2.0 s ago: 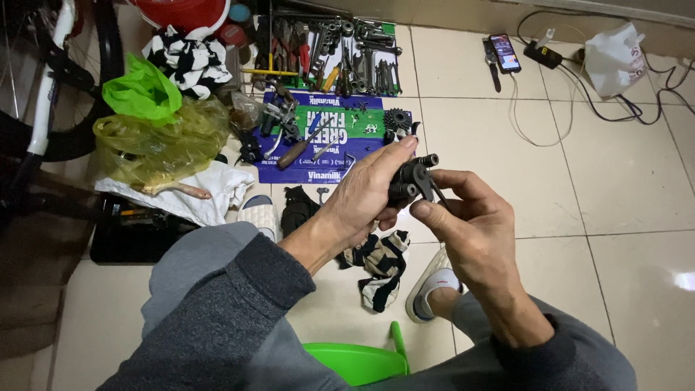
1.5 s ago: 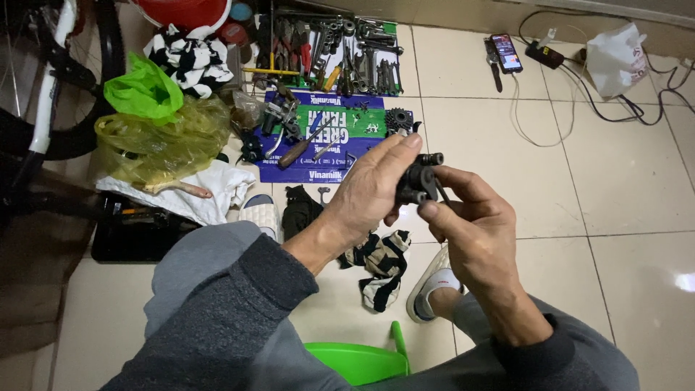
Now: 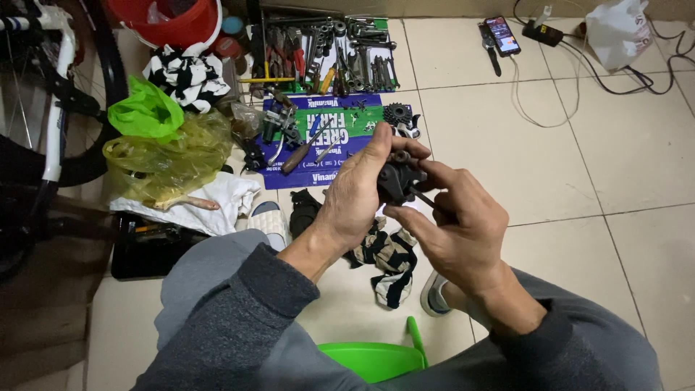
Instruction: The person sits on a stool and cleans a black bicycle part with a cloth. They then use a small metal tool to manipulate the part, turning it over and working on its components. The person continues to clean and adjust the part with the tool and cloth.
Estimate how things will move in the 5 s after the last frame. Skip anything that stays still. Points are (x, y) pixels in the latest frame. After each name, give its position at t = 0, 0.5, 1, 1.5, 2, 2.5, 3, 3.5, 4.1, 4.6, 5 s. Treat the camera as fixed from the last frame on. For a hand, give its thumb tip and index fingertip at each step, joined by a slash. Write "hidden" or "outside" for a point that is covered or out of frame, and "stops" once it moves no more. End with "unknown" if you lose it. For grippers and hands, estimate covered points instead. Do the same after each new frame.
black bicycle brake caliper: (400, 179) (397, 178) (402, 178) (400, 182) (396, 183) (400, 184) (398, 184) (400, 175) (398, 187) (402, 195) (403, 198)
thin dark metal hex key: (427, 201) (426, 201) (433, 199) (429, 204) (427, 213) (430, 208) (429, 211) (430, 200) (432, 188) (425, 196) (424, 199)
left hand: (379, 126)/(425, 152) (369, 123)/(413, 151) (371, 128)/(412, 158) (365, 128)/(412, 159) (363, 128)/(412, 159) (365, 129)/(411, 160) (362, 130)/(417, 165) (428, 191)/(431, 156) (436, 219)/(423, 162) (430, 212)/(418, 164) (416, 204)/(417, 166)
right hand: (393, 201)/(423, 158) (387, 212)/(415, 161) (403, 194)/(420, 167) (392, 202)/(418, 169) (387, 206)/(418, 172) (404, 200)/(417, 176) (398, 202)/(419, 180) (400, 207)/(423, 166) (443, 195)/(435, 183) (435, 202)/(428, 191) (432, 206)/(428, 194)

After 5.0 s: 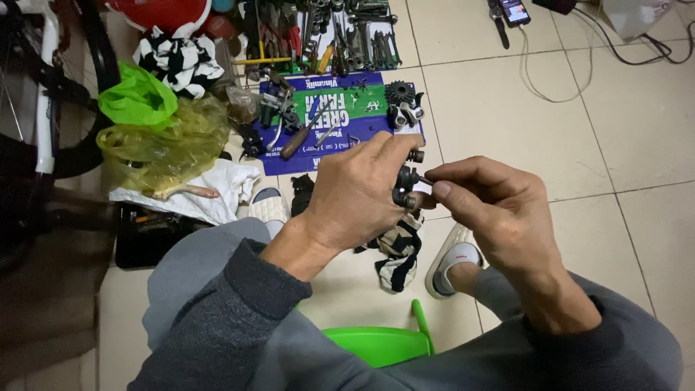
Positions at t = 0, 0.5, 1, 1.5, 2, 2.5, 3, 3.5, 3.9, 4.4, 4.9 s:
black bicycle brake caliper: (405, 180) (410, 201) (418, 203) (428, 197) (417, 185) (420, 181) (421, 183) (417, 180) (417, 181) (422, 176) (418, 175)
thin dark metal hex key: (427, 181) (437, 208) (435, 203) (442, 202) (449, 202) (457, 201) (453, 201) (443, 166) (441, 168) (446, 183) (451, 198)
left hand: (419, 186)/(419, 145) (431, 216)/(408, 181) (406, 185)/(415, 174) (417, 179)/(415, 170) (417, 169)/(439, 146) (416, 159)/(445, 151) (417, 158)/(447, 159) (420, 142)/(431, 150) (419, 143)/(433, 155) (422, 152)/(437, 132) (410, 148)/(440, 146)
right hand: (436, 188)/(431, 176) (446, 202)/(436, 205) (445, 204)/(439, 186) (439, 205)/(436, 189) (441, 199)/(439, 181) (430, 206)/(446, 163) (434, 207)/(443, 180) (453, 170)/(443, 170) (450, 175)/(449, 167) (453, 182)/(452, 172) (419, 214)/(443, 169)

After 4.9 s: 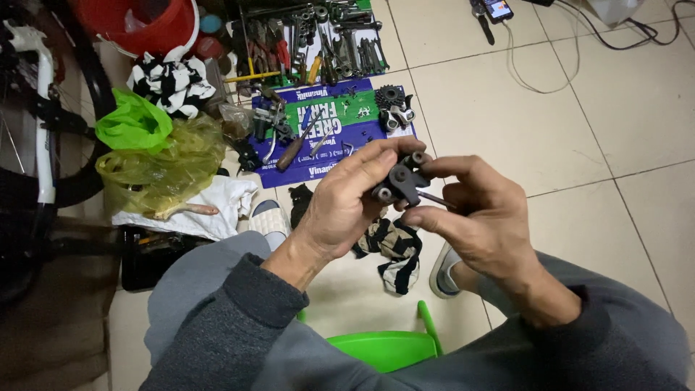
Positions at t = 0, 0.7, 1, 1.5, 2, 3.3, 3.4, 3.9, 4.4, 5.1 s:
black bicycle brake caliper: (400, 180) (393, 187) (394, 188) (392, 190) (396, 196) (394, 183) (397, 181) (393, 188) stops
thin dark metal hex key: (434, 200) (432, 217) (433, 219) (424, 223) hidden hidden hidden hidden hidden hidden
left hand: (389, 155)/(419, 150) (391, 152)/(410, 167) (389, 153)/(409, 166) (391, 151)/(409, 169) (394, 158)/(411, 179) (413, 195)/(418, 162) (415, 192)/(419, 161) (413, 192)/(416, 168) (414, 189)/(412, 169) (383, 166)/(403, 160)
right hand: (405, 218)/(424, 172) (391, 216)/(415, 187) (399, 213)/(412, 189) (387, 216)/(412, 193) (394, 219)/(416, 209) (407, 213)/(422, 191) (409, 212)/(424, 190) (396, 205)/(408, 200) (405, 207)/(413, 210) (388, 207)/(406, 194)

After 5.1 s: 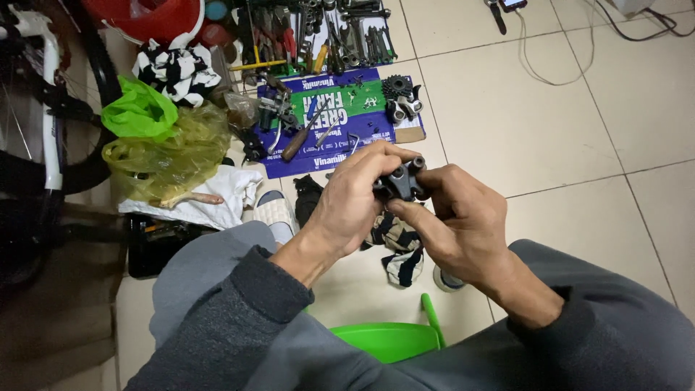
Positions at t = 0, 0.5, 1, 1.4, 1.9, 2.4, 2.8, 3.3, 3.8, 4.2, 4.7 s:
black bicycle brake caliper: (400, 182) (400, 185) (403, 185) (393, 184) (398, 185) (395, 176) (393, 195) (403, 217) (402, 207) (381, 181) (349, 161)
thin dark metal hex key: hidden hidden hidden hidden hidden hidden (436, 226) (438, 229) (441, 231) (429, 198) hidden
left hand: (391, 155)/(412, 150) (390, 163)/(413, 156) (387, 166)/(415, 158) (411, 194)/(414, 165) (420, 213)/(419, 161) (415, 193)/(412, 152) (423, 216)/(411, 175) (417, 230)/(410, 189) (432, 222)/(419, 185) (415, 195)/(404, 164) (379, 173)/(376, 158)
right hand: (396, 197)/(415, 184) (392, 201)/(411, 184) (401, 202)/(413, 186) (400, 202)/(406, 201) (402, 208)/(415, 193) (395, 217)/(413, 167) (426, 199)/(410, 166) (417, 220)/(410, 190) (421, 206)/(415, 186) (438, 194)/(427, 173) (416, 205)/(409, 188)

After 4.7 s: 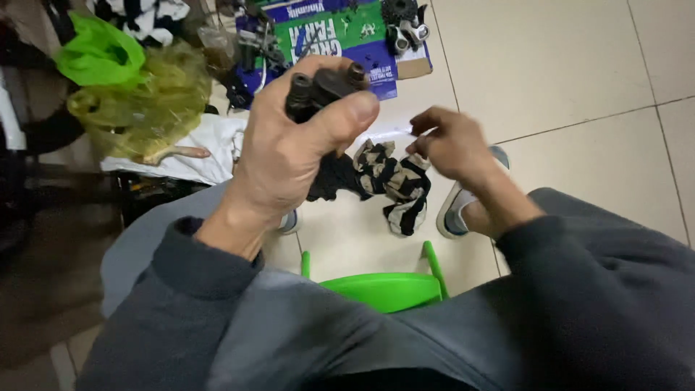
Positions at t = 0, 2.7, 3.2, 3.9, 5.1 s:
black bicycle brake caliper: (325, 93) (152, 164) (195, 180) (257, 135) (304, 152)
thin dark metal hex key: hidden (387, 168) (374, 157) (296, 91) (323, 134)
left hand: (364, 107)/(362, 89) (146, 157)/(182, 167) (236, 173)/(225, 147) (298, 152)/(286, 110) (347, 168)/(313, 116)
right hand: (418, 148)/(410, 128) (382, 189)/(382, 181) (382, 187)/(376, 178) (312, 95)/(297, 74) (334, 129)/(324, 124)

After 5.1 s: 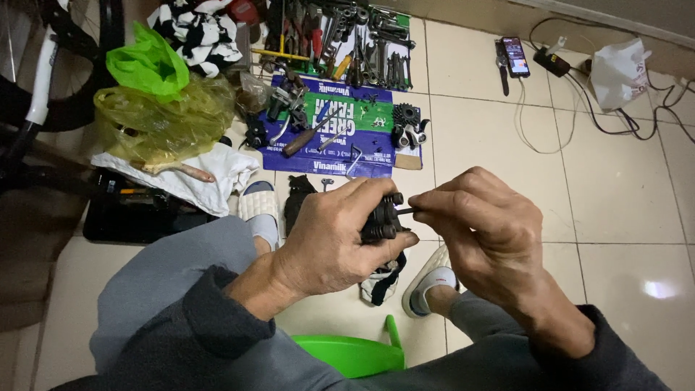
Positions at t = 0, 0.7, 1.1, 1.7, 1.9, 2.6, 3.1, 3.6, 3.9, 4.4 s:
black bicycle brake caliper: (381, 217) (396, 219) (397, 223) (399, 235) (400, 240) (404, 265) (395, 224) (403, 225) (397, 222) (397, 229)
thin dark metal hex key: (409, 211) (424, 211) (420, 211) (426, 225) (429, 227) (439, 236) (447, 243) (444, 245) (431, 246) (435, 245)
left hand: (413, 239)/(397, 194) (427, 249)/(405, 201) (430, 248)/(409, 197) (435, 271)/(432, 234) (433, 275)/(436, 244) (433, 307)/(437, 277) (432, 246)/(430, 220) (427, 251)/(427, 214) (417, 246)/(424, 202) (413, 248)/(414, 216)
right hand: (418, 209)/(415, 204) (433, 212)/(429, 206) (433, 211)/(427, 211) (435, 227)/(432, 228) (436, 234)/(435, 239) (436, 262)/(438, 270) (417, 263)/(432, 198) (409, 253)/(434, 200) (400, 255)/(435, 197) (402, 253)/(435, 210)

